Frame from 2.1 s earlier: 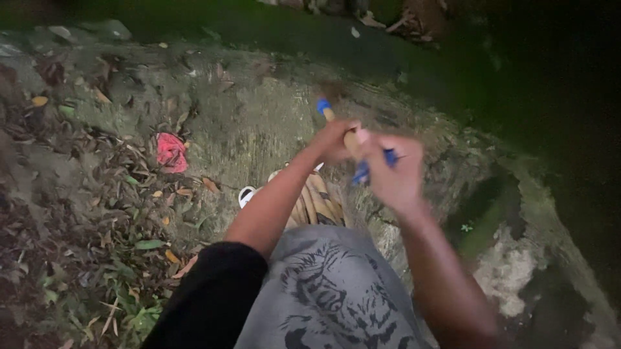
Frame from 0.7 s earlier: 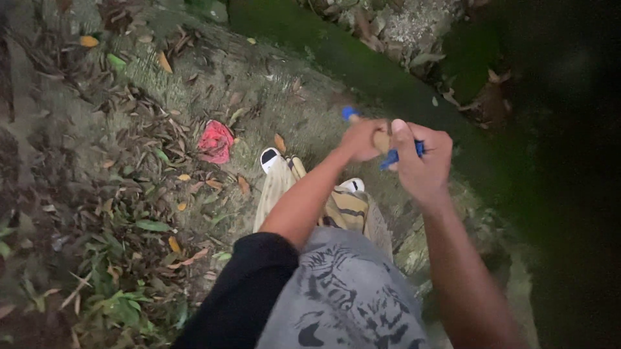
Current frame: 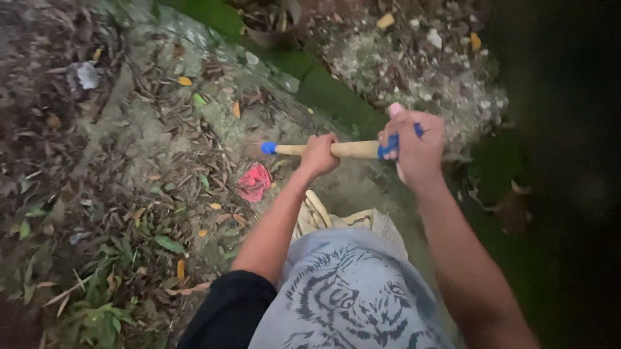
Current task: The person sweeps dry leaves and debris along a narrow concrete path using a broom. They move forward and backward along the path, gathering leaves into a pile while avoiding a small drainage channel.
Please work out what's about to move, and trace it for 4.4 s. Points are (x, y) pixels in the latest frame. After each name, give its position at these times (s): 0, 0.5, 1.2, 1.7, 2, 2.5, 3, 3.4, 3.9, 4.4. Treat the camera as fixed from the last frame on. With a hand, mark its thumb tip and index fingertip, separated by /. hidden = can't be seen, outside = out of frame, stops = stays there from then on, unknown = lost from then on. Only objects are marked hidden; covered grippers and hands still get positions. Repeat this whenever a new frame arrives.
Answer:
wooden-handled broom with blue fittings: (325, 149) (306, 95) (302, 126) (358, 240) (352, 244) (246, 204) (269, 250) outside outside outside
left hand: (337, 159)/(337, 149) (316, 103)/(310, 97) (298, 119)/(291, 123) (342, 216)/(335, 215) (340, 220)/(333, 222) (230, 166)/(228, 174) (255, 209)/(246, 226) (230, 293)/(221, 309) (199, 337)/(200, 331) outside
right hand: (395, 113)/(393, 140) (347, 11)/(362, 62) (307, 56)/(327, 57) (338, 225)/(372, 214) (316, 238)/(340, 225) (239, 219)/(260, 189) (247, 245)/(261, 231) outside outside outside

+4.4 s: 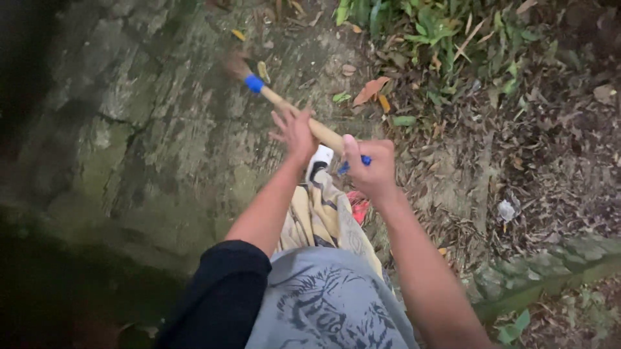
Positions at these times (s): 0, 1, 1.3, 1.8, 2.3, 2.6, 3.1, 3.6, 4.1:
wooden-handled broom with blue fittings: (300, 118) outside outside outside outside outside outside outside outside
left hand: (317, 141)/(302, 110) (356, 17)/(351, 18) (349, 8)/outside outside outside outside outside outside outside
right hand: (348, 139)/(357, 171) outside outside outside outside outside outside outside outside

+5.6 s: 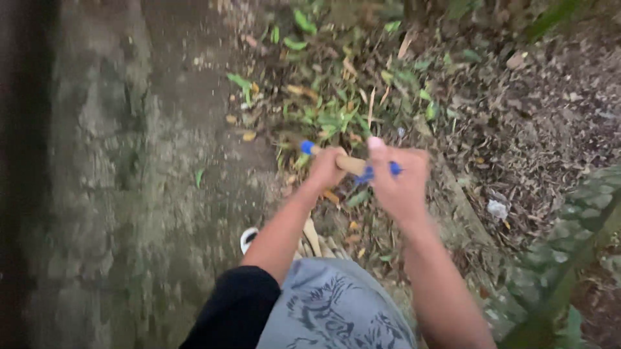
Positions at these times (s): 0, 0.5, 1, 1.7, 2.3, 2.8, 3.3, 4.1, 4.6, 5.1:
wooden-handled broom with blue fittings: (336, 160) (308, 127) (260, 86) (277, 70) (311, 50) (321, 96) (273, 47) (303, 74) (305, 97) (275, 128)
left hand: (344, 161)/(338, 166) (316, 138)/(316, 137) (275, 110)/(276, 108) (292, 101)/(289, 98) (327, 103)/(329, 92) (335, 136)/(339, 125) (286, 95)/(295, 84) (317, 119)/(323, 103) (317, 111)/(325, 125) (219, 134)/(275, 146)
right hand: (373, 147)/(374, 178) (370, 96)/(366, 137) (292, 58)/(287, 72) (308, 25)/(292, 55) outside/(363, 12) (328, 45)/(323, 72) (332, 23)/(319, 29) (345, 45)/(326, 76) (285, 58)/(280, 91) (204, 131)/(224, 151)

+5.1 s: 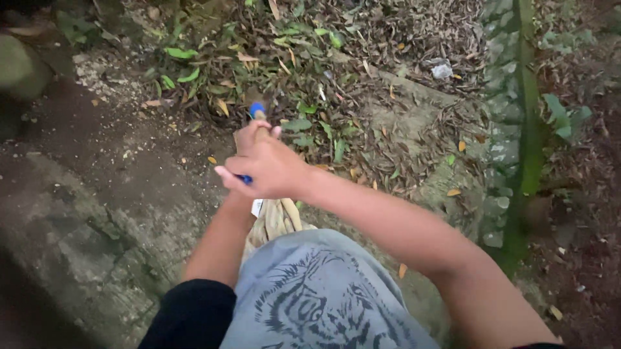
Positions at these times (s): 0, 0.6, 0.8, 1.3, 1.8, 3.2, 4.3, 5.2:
wooden-handled broom with blue fittings: (258, 128) (247, 188) (260, 178) (232, 169) (206, 144) (316, 158) (311, 141) (212, 91)
left hand: (221, 169)/(267, 142) (268, 177)/(260, 172) (273, 177)/(269, 168) (212, 159)/(233, 173) (227, 137)/(220, 137) (336, 157)/(331, 156) (334, 136)/(324, 126) (248, 107)/(241, 97)
right hand: (217, 167)/(240, 173) (230, 235)/(248, 231) (250, 168)/(261, 178) (223, 146)/(240, 162) (176, 108)/(191, 131) (337, 134)/(346, 151) (342, 115)/(349, 145) (217, 39)/(230, 70)

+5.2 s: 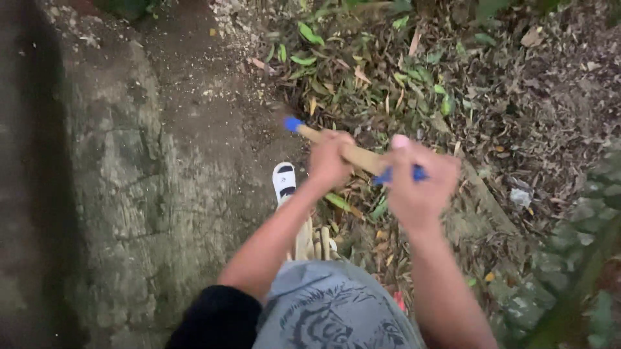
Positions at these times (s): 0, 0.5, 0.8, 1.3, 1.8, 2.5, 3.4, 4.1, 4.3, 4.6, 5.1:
wooden-handled broom with blue fittings: (338, 147) (346, 78) (318, 17) (364, 49) (324, 22) (389, 85) (392, 169) (499, 294) (516, 305) (530, 328) outside
left hand: (351, 163)/(351, 149) (364, 95)/(354, 94) (343, 65)/(344, 56) (377, 75)/(375, 76) (344, 59)/(341, 53) (402, 126)/(407, 111) (390, 181)/(392, 179) (465, 270)/(468, 263) (474, 281)/(479, 278) (470, 304)/(480, 304) outside
right hand: (395, 144)/(382, 174) (368, 38)/(366, 75) outside (383, 11)/(379, 50) outside/(383, 21) (448, 45)/(427, 80) (442, 140)/(438, 178) outside outside outside outside

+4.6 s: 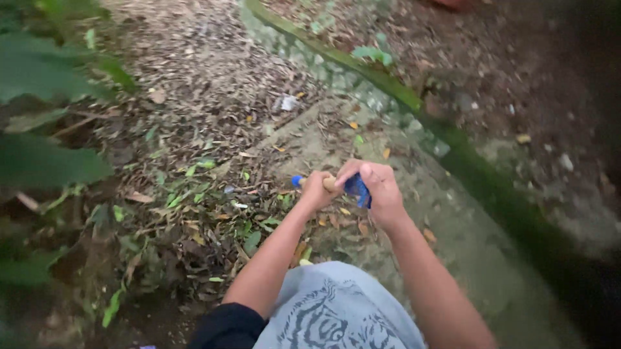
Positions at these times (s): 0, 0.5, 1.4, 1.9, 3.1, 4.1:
wooden-handled broom with blue fittings: (323, 183) (414, 198) (425, 172) (475, 182) (417, 131) (519, 136)
crumpled red plastic wrapper: (383, 207) (383, 207) (383, 207) (383, 207) (379, 73) (414, 67)
left hand: (335, 194)/(334, 186) (412, 225)/(416, 217) (419, 201)/(420, 194) (467, 212)/(471, 208) (416, 159)/(415, 160) (511, 164)/(509, 165)
right hand: (361, 165)/(337, 187) (458, 173)/(437, 192) (491, 178)/(482, 190) (506, 163)/(495, 172) (478, 116)/(471, 122) (609, 113)/(595, 122)

